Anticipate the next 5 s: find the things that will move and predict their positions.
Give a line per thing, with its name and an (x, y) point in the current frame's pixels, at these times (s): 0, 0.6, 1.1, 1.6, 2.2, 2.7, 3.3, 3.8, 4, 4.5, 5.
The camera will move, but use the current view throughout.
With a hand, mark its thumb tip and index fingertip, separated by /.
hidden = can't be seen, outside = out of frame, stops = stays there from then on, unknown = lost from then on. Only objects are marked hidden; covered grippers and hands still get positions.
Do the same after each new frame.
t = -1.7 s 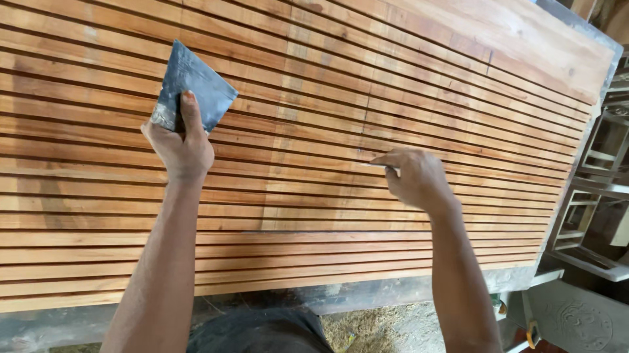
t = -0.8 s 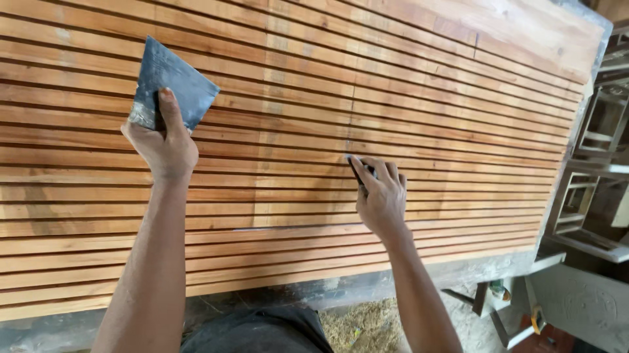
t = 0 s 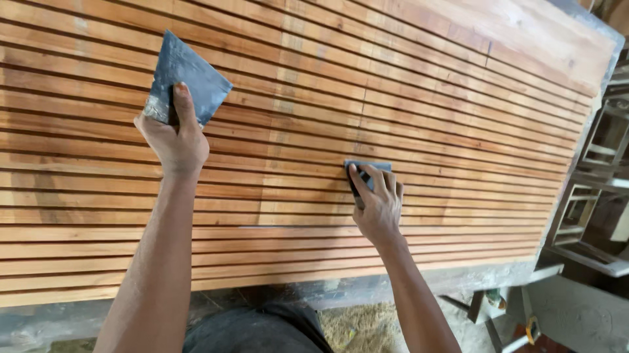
small scraper with black grip: (366, 176) (359, 179) (366, 182) (366, 179) (364, 169) (365, 181) (362, 168) (370, 170) (368, 172) (372, 192) (368, 192)
left hand: (184, 87)/(195, 105) (185, 85)/(192, 99) (187, 86)/(193, 100) (186, 86)/(196, 107) (183, 83)/(193, 103) (183, 82)/(188, 94) (182, 79)/(191, 101) (179, 80)/(192, 102) (183, 83)/(192, 105) (182, 84)/(180, 99) (183, 83)/(194, 98)
right hand: (361, 201)/(351, 169) (365, 187)/(348, 166) (361, 202)/(354, 176) (374, 185)/(357, 169) (372, 170)/(357, 165) (360, 196)/(355, 172) (378, 174)/(351, 161) (390, 178)/(365, 166) (376, 182)/(365, 165) (376, 201)/(363, 186) (362, 215)/(354, 188)

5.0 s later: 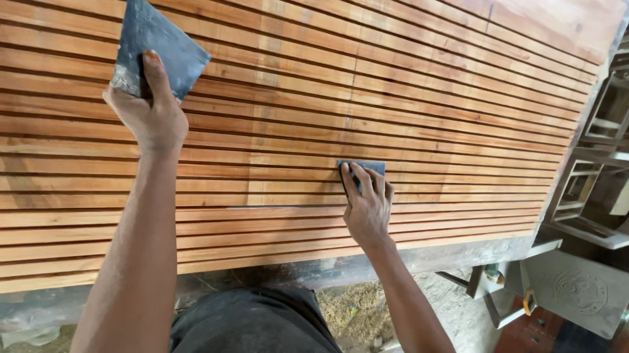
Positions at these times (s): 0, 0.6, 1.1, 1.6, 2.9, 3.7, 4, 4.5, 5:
large metal scraper blade: (158, 49) (158, 41) (195, 110) (212, 275) outside outside outside outside outside
small scraper with black grip: (359, 175) (352, 174) (341, 171) (276, 281) (81, 352) (94, 199) (117, 200) (109, 196) (112, 198)
left hand: (153, 63)/(168, 80) (152, 51)/(165, 70) (179, 104)/(173, 96) (199, 281)/(225, 265) outside outside outside outside outside
right hand: (354, 199)/(344, 170) (346, 194)/(338, 167) (347, 179)/(342, 158) (290, 315)/(272, 298) outside/(84, 331) (108, 210)/(87, 182) (119, 233)/(96, 192) (124, 226)/(92, 185) (129, 223)/(93, 198)

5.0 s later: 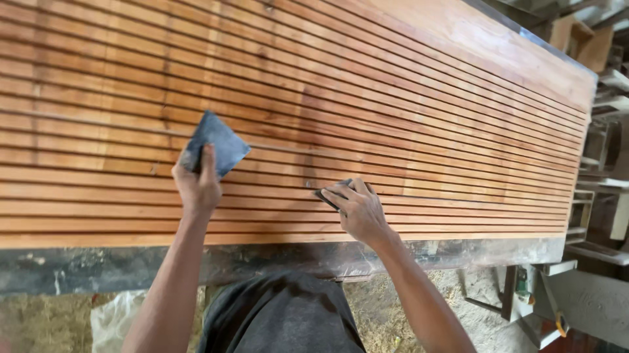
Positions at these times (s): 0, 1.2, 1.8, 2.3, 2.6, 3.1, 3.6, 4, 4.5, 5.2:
large metal scraper blade: (215, 146) (333, 258) (342, 194) (278, 153) (281, 151) (283, 153) (284, 158) (284, 157) (283, 157) (297, 287)
small scraper with black grip: (335, 193) (374, 269) (373, 240) (372, 193) (369, 196) (368, 193) (374, 196) (367, 196) (381, 191) (354, 278)
left hand: (209, 142)/(214, 152) (336, 246)/(339, 249) (347, 180)/(342, 175) (276, 154)/(275, 154) (282, 152)/(280, 155) (284, 152)/(279, 155) (285, 159)/(281, 163) (284, 158)/(279, 165) (279, 154)/(279, 164) (287, 282)/(293, 278)
right hand: (341, 208)/(327, 193) (368, 255)/(381, 250) (363, 232)/(376, 219) (377, 200)/(366, 191) (375, 205)/(366, 195) (384, 197)/(362, 193) (387, 202)/(369, 195) (379, 201)/(362, 196) (386, 193)/(373, 190) (350, 302)/(335, 292)

